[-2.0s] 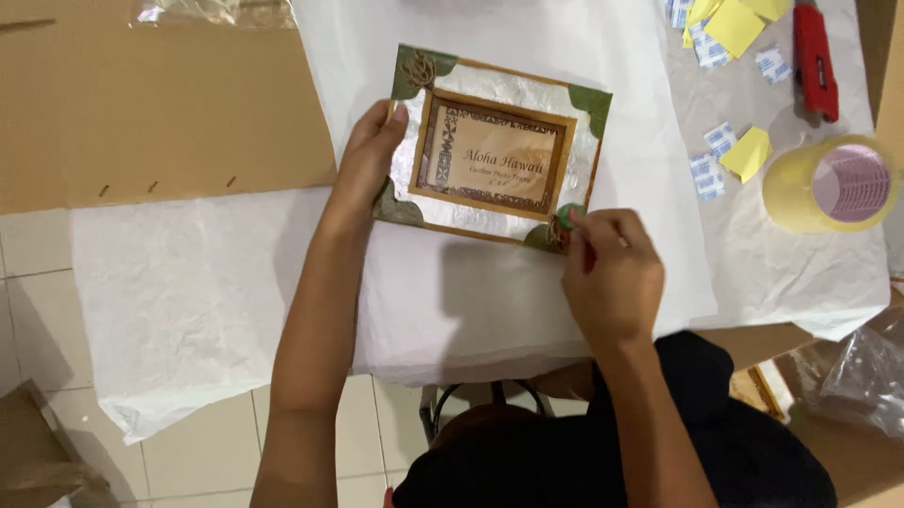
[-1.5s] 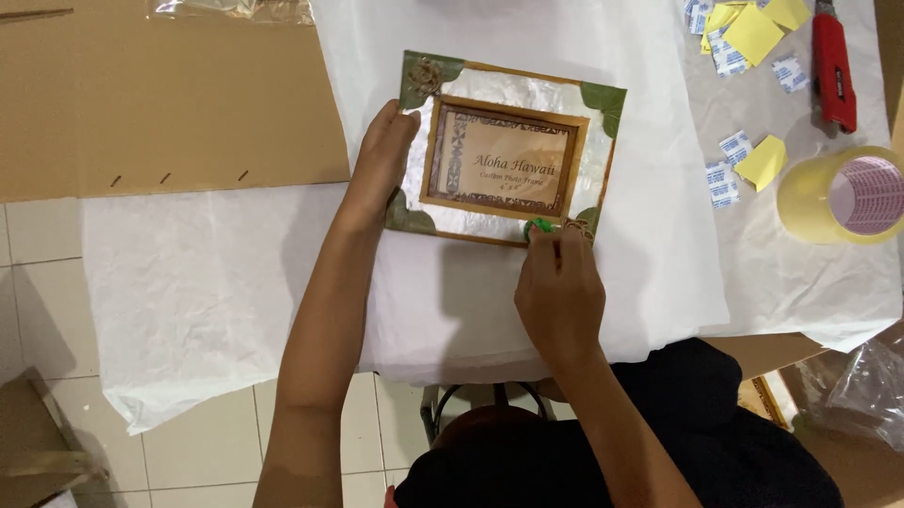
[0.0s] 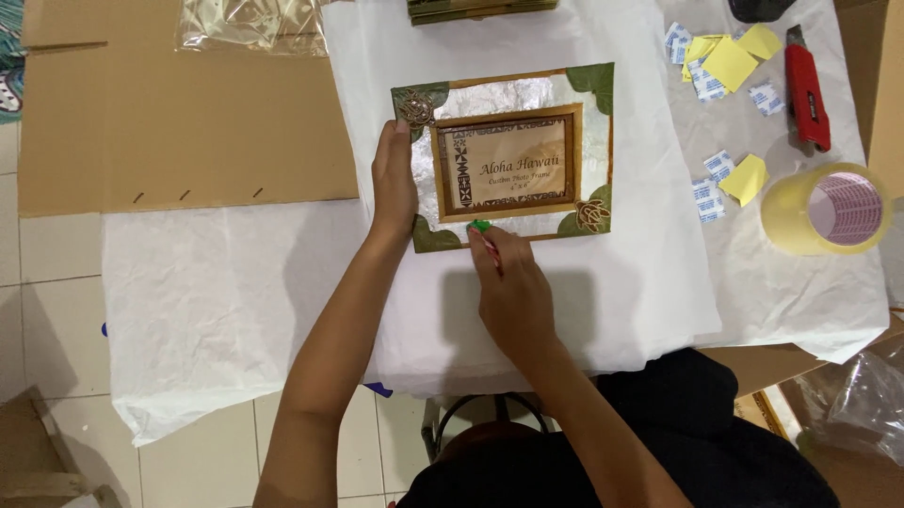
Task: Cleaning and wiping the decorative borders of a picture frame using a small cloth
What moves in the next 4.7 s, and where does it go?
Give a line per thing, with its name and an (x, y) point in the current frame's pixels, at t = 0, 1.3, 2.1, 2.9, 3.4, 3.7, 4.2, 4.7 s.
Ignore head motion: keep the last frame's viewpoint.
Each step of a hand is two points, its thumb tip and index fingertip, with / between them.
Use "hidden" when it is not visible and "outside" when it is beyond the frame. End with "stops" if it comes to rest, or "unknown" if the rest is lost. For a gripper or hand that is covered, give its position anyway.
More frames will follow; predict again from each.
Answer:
small green, pink and white cloth: (482, 231) (568, 216) (521, 224) (516, 219) (503, 219) (460, 225) (523, 219) (551, 217)
right hand: (486, 257)/(472, 233) (562, 237)/(560, 223) (515, 242)/(511, 226) (509, 244)/(506, 228) (502, 245)/(494, 228) (466, 250)/(454, 233) (519, 247)/(520, 237) (541, 236)/(539, 220)

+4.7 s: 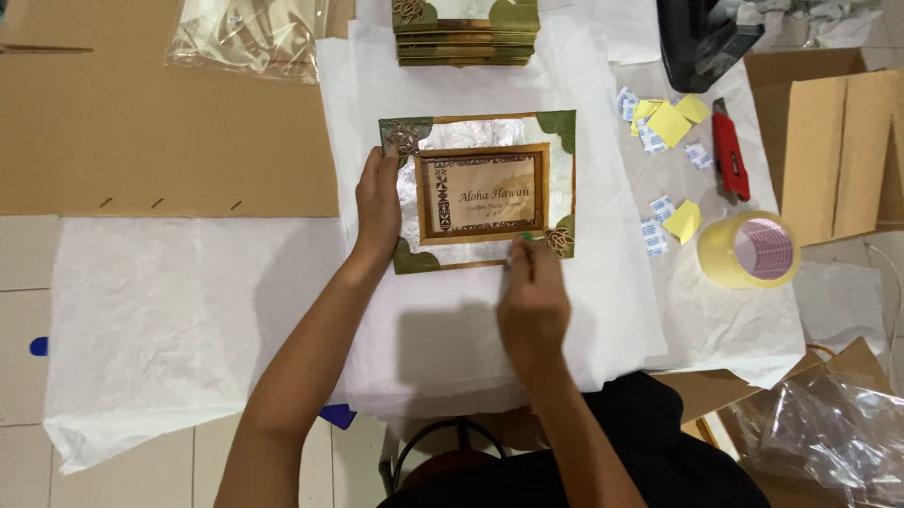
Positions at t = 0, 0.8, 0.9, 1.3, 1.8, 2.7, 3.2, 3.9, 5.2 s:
small green, pink and white cloth: (524, 241) (538, 237) (536, 239) (512, 254) (525, 247) (491, 247) (530, 232) (507, 242) (484, 244)
right hand: (515, 258)/(513, 244) (536, 250)/(536, 242) (528, 256)/(530, 248) (509, 273)/(509, 261) (519, 260)/(519, 251) (486, 269)/(483, 253) (523, 246)/(524, 236) (501, 264)/(499, 253) (484, 267)/(478, 249)

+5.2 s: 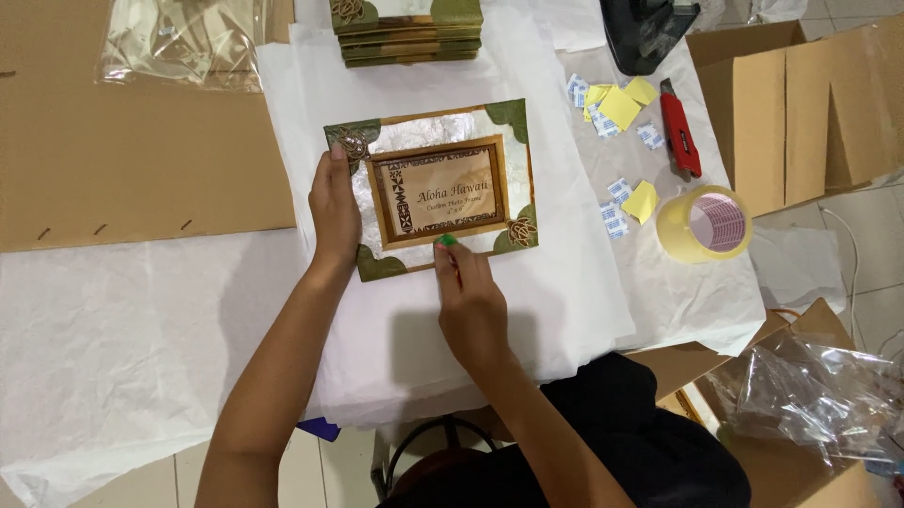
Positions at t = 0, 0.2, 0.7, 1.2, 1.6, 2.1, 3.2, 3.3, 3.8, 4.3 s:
small green, pink and white cloth: (446, 243) (437, 251) (483, 231) (453, 242) (422, 260) (474, 234) (446, 247) (446, 247) (421, 252) (409, 253)
right hand: (448, 266)/(441, 248) (439, 273)/(431, 256) (480, 249)/(477, 231) (452, 266)/(445, 248) (421, 283)/(409, 266) (469, 254)/(468, 234) (446, 267)/(438, 250) (446, 267)/(438, 250) (423, 268)/(412, 258) (403, 269)/(401, 260)

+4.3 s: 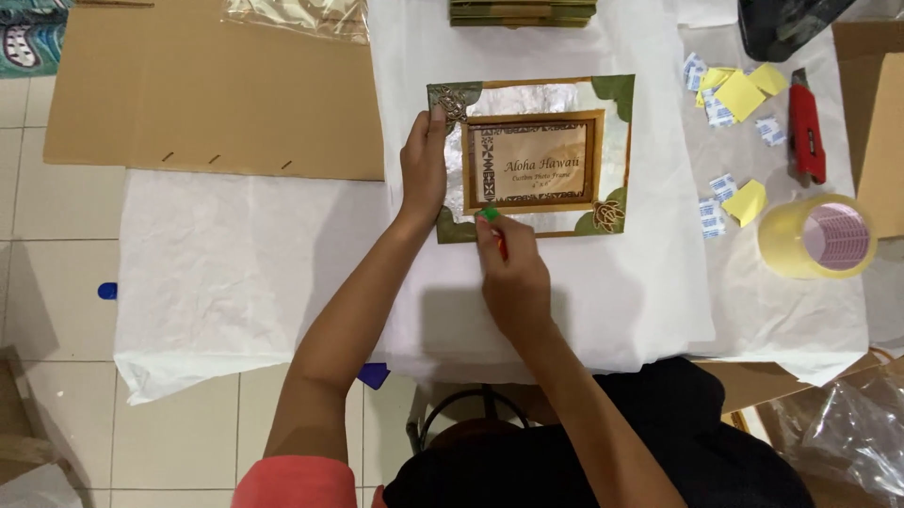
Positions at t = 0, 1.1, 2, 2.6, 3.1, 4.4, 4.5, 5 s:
small green, pink and white cloth: (490, 219) (472, 217) (448, 203) (450, 187) (457, 178) (453, 168) stops
left hand: (437, 110)/(447, 141) (430, 106)/(446, 114) (424, 105)/(433, 111) (425, 105)/(434, 114) (425, 109)/(434, 115) (423, 102)/(426, 116) stops
right hand: (481, 234)/(480, 224) (474, 236)/(465, 223) (458, 218)/(435, 213) (452, 224)/(426, 201) (438, 220)/(429, 188) (422, 222)/(434, 172) (418, 226)/(428, 177) (420, 211)/(433, 166)

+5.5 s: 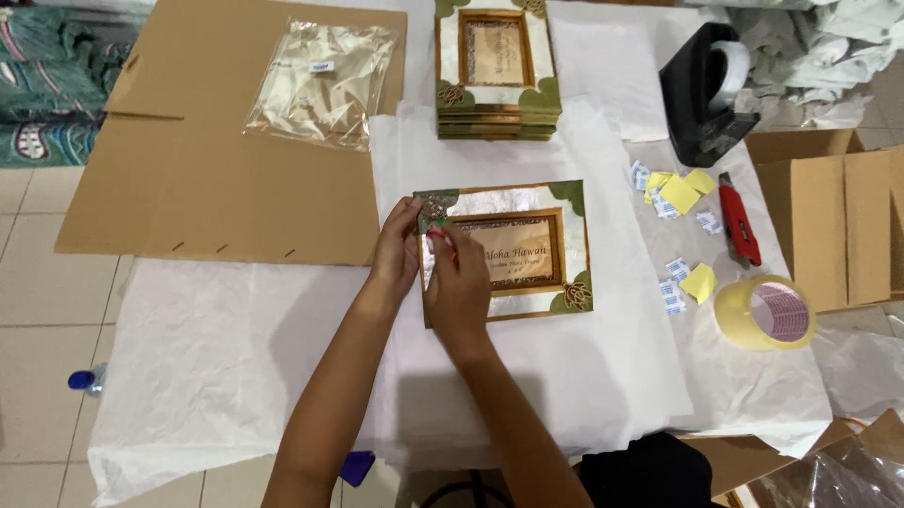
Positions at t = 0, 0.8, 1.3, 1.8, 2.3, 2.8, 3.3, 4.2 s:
small green, pink and white cloth: (439, 230) (437, 232) (448, 203) (431, 241) (433, 227) (433, 232) (447, 218) (440, 242)
left hand: (418, 200)/(417, 213) (419, 201)/(419, 212) (420, 202)/(431, 186) (415, 196)/(431, 185) (416, 193)/(432, 190) stops
right hand: (442, 254)/(433, 235) (429, 271)/(422, 243) (431, 233)/(423, 204) (430, 274)/(416, 254) (430, 257)/(417, 239) (424, 253)/(417, 243) (442, 246)/(431, 228) (440, 257)/(440, 252)

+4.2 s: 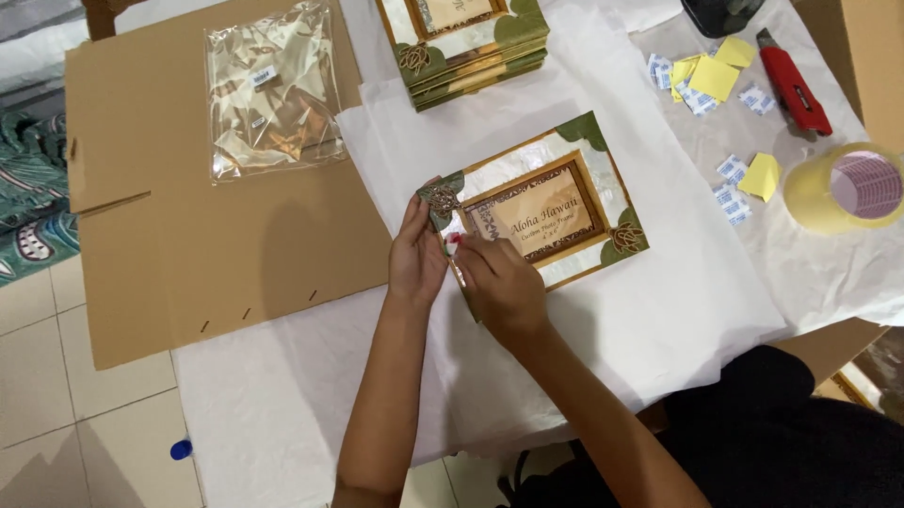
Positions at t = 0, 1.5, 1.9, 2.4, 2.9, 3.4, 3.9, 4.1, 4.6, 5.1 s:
small green, pink and white cloth: (455, 243) (462, 259) (458, 223) (468, 266) (460, 245) (475, 272) (478, 279) (475, 283) (487, 275) (487, 278)
right hand: (460, 259)/(459, 253) (471, 275)/(458, 267) (468, 231)/(458, 228) (480, 276)/(466, 273) (467, 247)/(460, 246) (487, 280)/(476, 278) (487, 290)/(478, 291) (485, 296)/(473, 292) (501, 279)/(487, 279) (495, 279)/(492, 283)

